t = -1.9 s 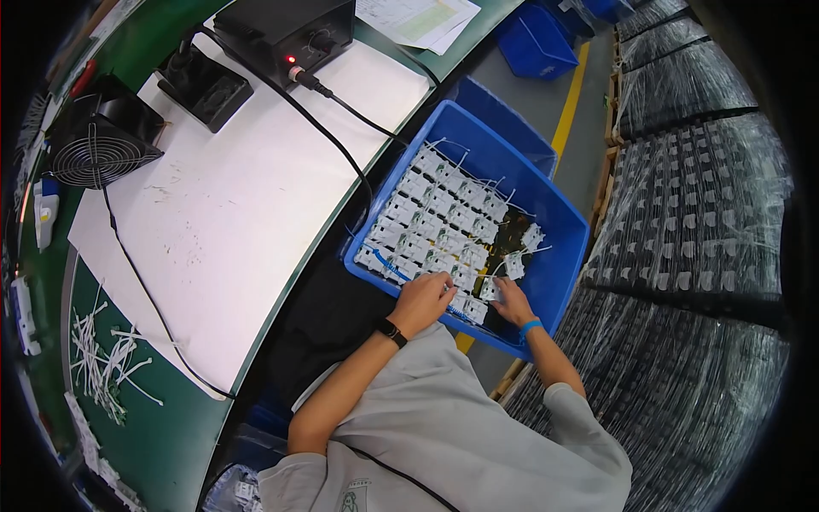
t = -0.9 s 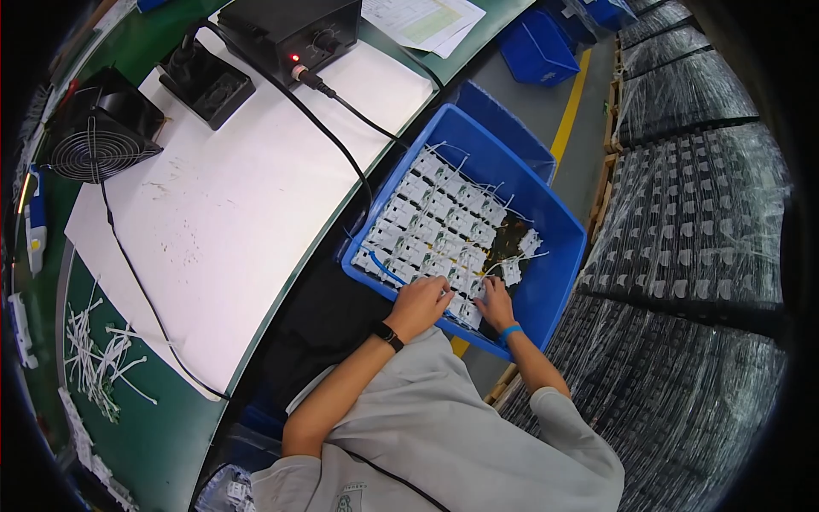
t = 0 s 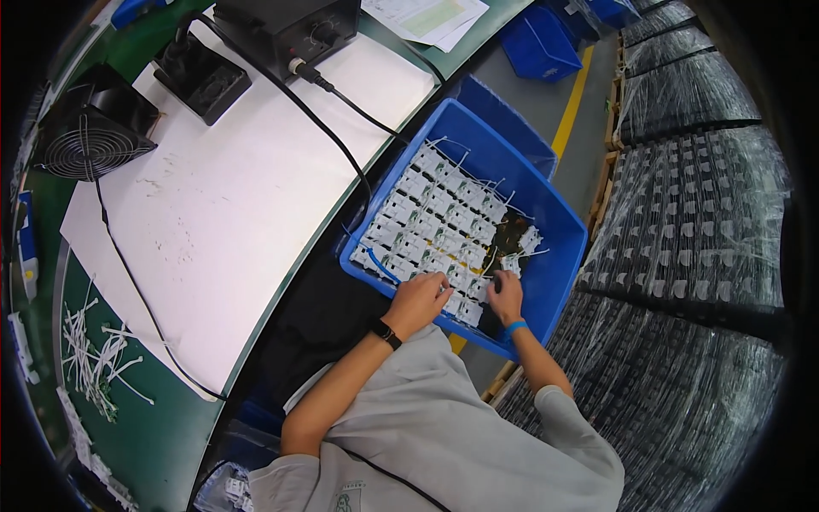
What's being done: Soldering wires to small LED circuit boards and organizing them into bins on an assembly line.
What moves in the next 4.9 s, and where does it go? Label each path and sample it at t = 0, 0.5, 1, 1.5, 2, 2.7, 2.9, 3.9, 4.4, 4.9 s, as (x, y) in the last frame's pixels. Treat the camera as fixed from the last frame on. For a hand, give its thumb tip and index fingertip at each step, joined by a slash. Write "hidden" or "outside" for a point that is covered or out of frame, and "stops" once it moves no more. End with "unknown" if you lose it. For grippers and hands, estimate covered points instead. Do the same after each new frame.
white housing with attached wire: (511, 265) (502, 260) (495, 266) (493, 266) (493, 266) (493, 266) (493, 266) hidden hidden hidden
white housing with attached wire: (530, 239) (530, 239) (530, 239) (530, 239) (525, 241) (503, 242) (502, 241) hidden hidden hidden
left hand: (448, 291)/(440, 289) (450, 291)/(442, 288) (450, 291)/(443, 288) (448, 289)/(442, 286) (447, 289)/(441, 284) (445, 289)/(438, 284) (446, 288)/(439, 284) (446, 281)/(440, 278) (321, 424)/(315, 400) (112, 429)/(110, 430)
right hand: (490, 283)/(496, 270) (495, 262)/(507, 254) (489, 270)/(497, 256) (526, 241)/(545, 242) (518, 249)/(536, 235) (503, 248)/(505, 231) (501, 245)/(501, 229) (505, 253)/(516, 242) (534, 316)/(564, 283) (536, 375)/(567, 369)

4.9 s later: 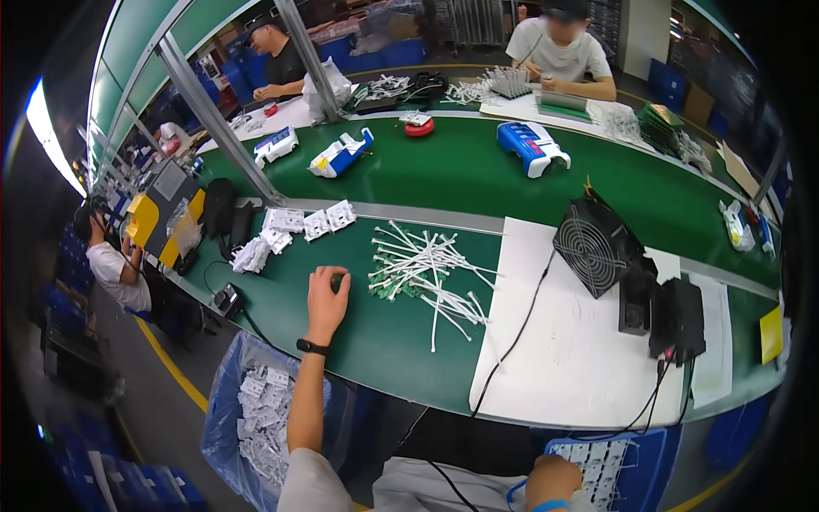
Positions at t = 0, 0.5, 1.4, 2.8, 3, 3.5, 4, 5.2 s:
white plastic housing: (316, 224) (316, 224) (316, 221) (363, 235) (410, 260) (443, 281) (444, 285) (448, 299)
small green circuit board with white wire: hidden hidden hidden (483, 224) (429, 242) (451, 252) (453, 262) (479, 291)
left hand: (346, 276)/(343, 272) (344, 231)/(333, 215) (343, 236)/(328, 221) (367, 256)/(342, 226) (392, 259)/(384, 222) (426, 239)/(455, 243) (437, 243)/(460, 236) (469, 295)/(457, 287)
right hand: outside (540, 473)/(544, 474) outside (477, 213)/(473, 209) (446, 244)/(438, 242) (465, 255)/(458, 245) (460, 263)/(458, 255) (475, 288)/(479, 287)

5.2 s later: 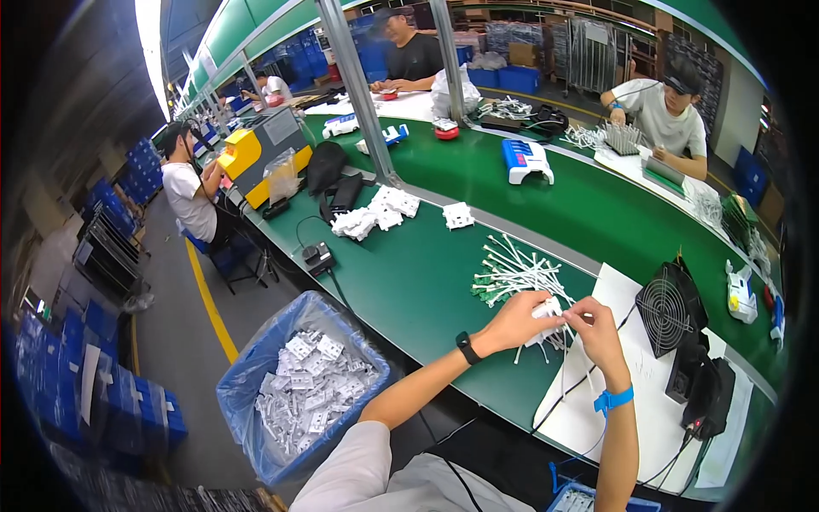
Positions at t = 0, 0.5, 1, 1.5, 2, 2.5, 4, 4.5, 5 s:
white plastic housing: (546, 317) (544, 321) (536, 332) (537, 334) (549, 338) (597, 309) (623, 375) stops
small green circuit board with white wire: (567, 320) (561, 322) (555, 334) (557, 337) (570, 349) (609, 312) (629, 376) stops
black soldering iron: (697, 374) (697, 374) (697, 374) (697, 374) (697, 374) (697, 374) (705, 389) (673, 412) (664, 407)
left hand: (559, 320)/(548, 311) (561, 330)/(550, 318) (552, 341)/(549, 327) (544, 347)/(544, 329) (567, 333)/(561, 332) (607, 309)/(600, 308) (615, 391)/(634, 359) (600, 382)/(622, 370) (602, 381)/(624, 367)
right hand: (565, 316)/(567, 316) (563, 318)/(562, 320) (557, 329)/(555, 330) (556, 330)/(554, 335) (571, 332)/(572, 331) (599, 343)/(603, 331) (705, 368)/(704, 374) (680, 406)/(677, 409) (665, 400)/(666, 403)

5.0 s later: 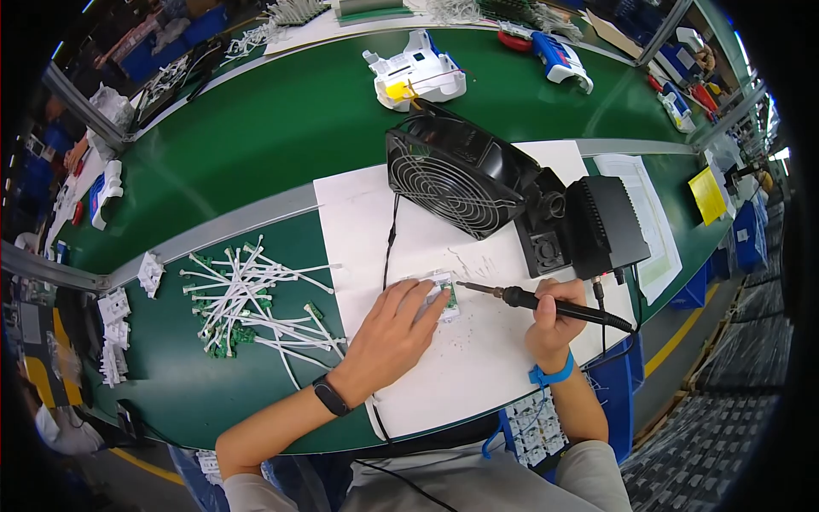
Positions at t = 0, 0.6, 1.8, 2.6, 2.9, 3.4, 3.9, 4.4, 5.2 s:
white plastic housing: (442, 296) (440, 297) (435, 295) (428, 291) (428, 291) (428, 291) (430, 284) (439, 288) (444, 290)
small green circuit board with white wire: (450, 294) (450, 296) (447, 294) (441, 291) (440, 291) (440, 292) (442, 279) (451, 273) (454, 271)
black soldering iron: (544, 303) (538, 302) (538, 302) (534, 309) (533, 309) (533, 309) (549, 301) (533, 306) (525, 303)
left hand: (428, 324)/(443, 292) (425, 324)/(441, 293) (418, 319)/(438, 289) (412, 316)/(437, 288) unknown
right hand: (537, 295)/(542, 293) (531, 294)/(537, 293) (534, 293)/(541, 291) (524, 300)/(532, 298) (522, 301)/(530, 301) (520, 303)/(528, 300) (547, 294)/(551, 293) (522, 296)/(538, 294) (512, 293)/(529, 299)

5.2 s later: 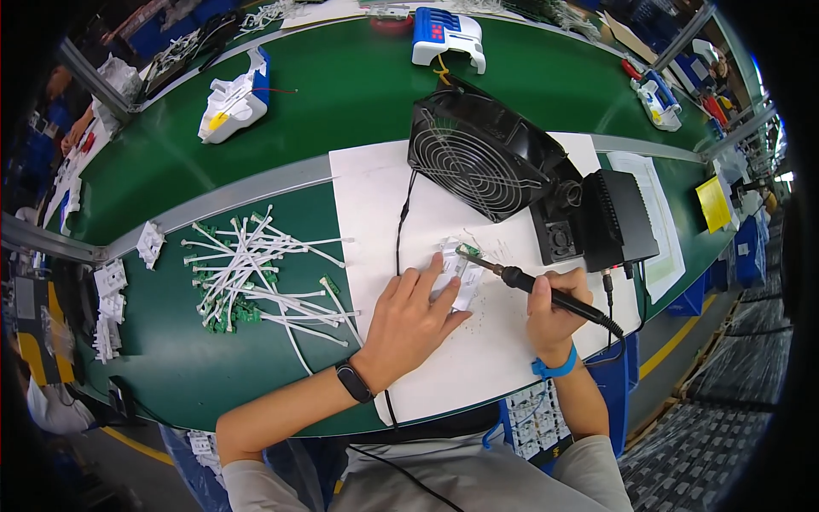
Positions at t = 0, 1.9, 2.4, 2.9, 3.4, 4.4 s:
white plastic housing: (458, 271) (459, 272) (460, 273) (459, 271) (329, 172) (319, 176)
small green circuit board with white wire: (468, 252) (468, 252) (467, 253) (469, 251) (338, 147) (321, 154)
black soldering iron: (540, 288) (563, 294) (626, 232) (591, 203) (582, 202) (582, 202)
left hand: (459, 315)/(451, 282) (458, 313)/(453, 282) (460, 313)/(451, 280) (457, 312)/(451, 278) (349, 205)/(324, 184) (250, 274)/(238, 241)
right hand: (526, 278)/(543, 285) (570, 278)/(573, 290) (631, 215)/(627, 227) (576, 195)/(583, 195) (528, 277)/(553, 252) (281, 345)/(264, 298)

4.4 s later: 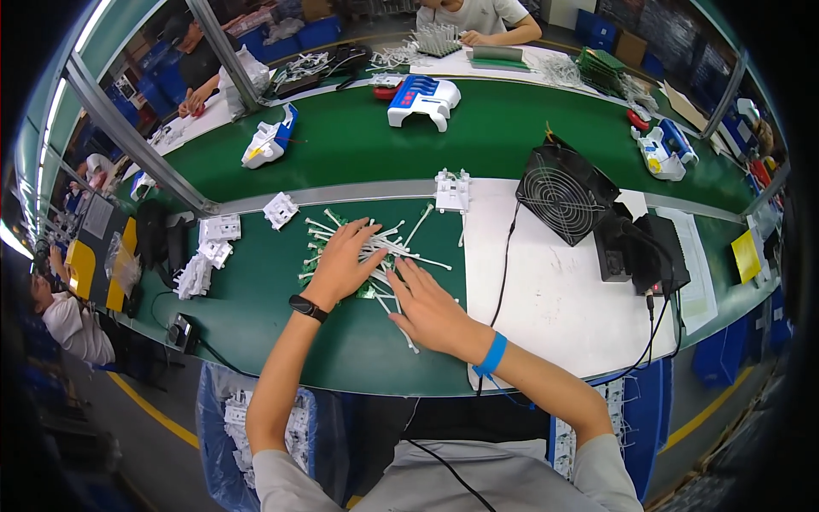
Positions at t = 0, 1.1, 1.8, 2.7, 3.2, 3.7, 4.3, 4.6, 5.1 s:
white plastic housing: (280, 210) (287, 204) (270, 230) (429, 250) (443, 267) (449, 272) (456, 259) (490, 239) (526, 222)
small green circuit board with white wire: hidden (420, 182) (485, 200) (445, 246) (450, 261) (460, 272) (475, 266) (505, 254) (538, 226)
left hand: (382, 252)/(377, 225) (300, 212)/(282, 205) (282, 237)/(260, 218) (428, 265)/(412, 226) (438, 282)/(430, 247) (444, 287)/(438, 250) (471, 272)/(457, 250) (498, 248)/(483, 235) (532, 227)/(519, 223)
right hand: (393, 315)/(393, 271) (421, 194)/(427, 193) (489, 210)/(495, 206) (451, 252)/(453, 254) (452, 264)/(458, 258) (460, 265)/(462, 270) (478, 259)/(471, 258) (513, 248)/(505, 242) (535, 266)/(533, 251)

